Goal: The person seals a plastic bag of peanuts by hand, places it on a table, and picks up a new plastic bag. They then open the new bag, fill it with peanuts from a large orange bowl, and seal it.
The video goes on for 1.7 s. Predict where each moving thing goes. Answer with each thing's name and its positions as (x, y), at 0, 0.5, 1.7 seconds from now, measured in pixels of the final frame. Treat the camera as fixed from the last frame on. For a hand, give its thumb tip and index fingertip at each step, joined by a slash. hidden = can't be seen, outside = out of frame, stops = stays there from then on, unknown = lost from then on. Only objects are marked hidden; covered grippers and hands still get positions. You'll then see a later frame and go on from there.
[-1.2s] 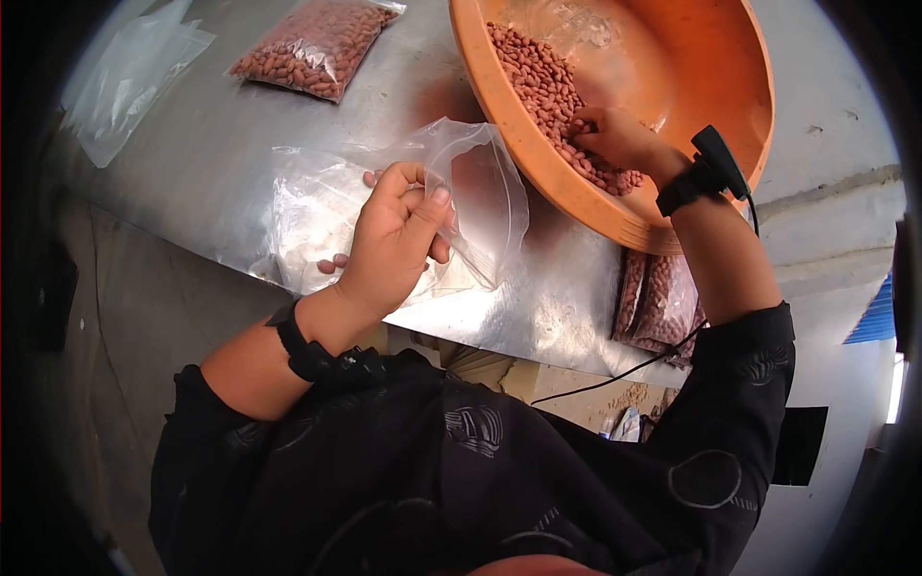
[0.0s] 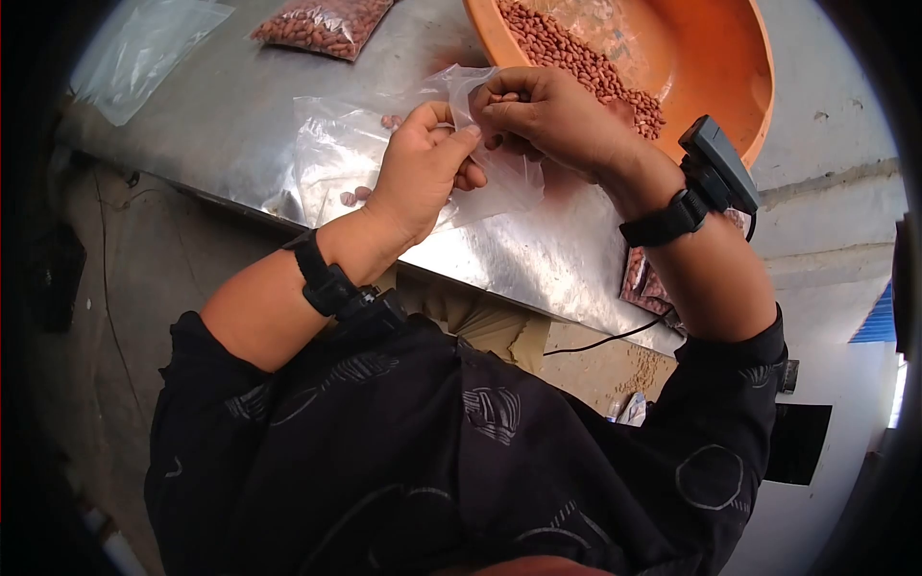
handful of peanuts: (498, 137) (443, 203) (448, 200)
right hand: (479, 113)/(476, 118) (580, 47)/(567, 46) (589, 107)/(581, 100)

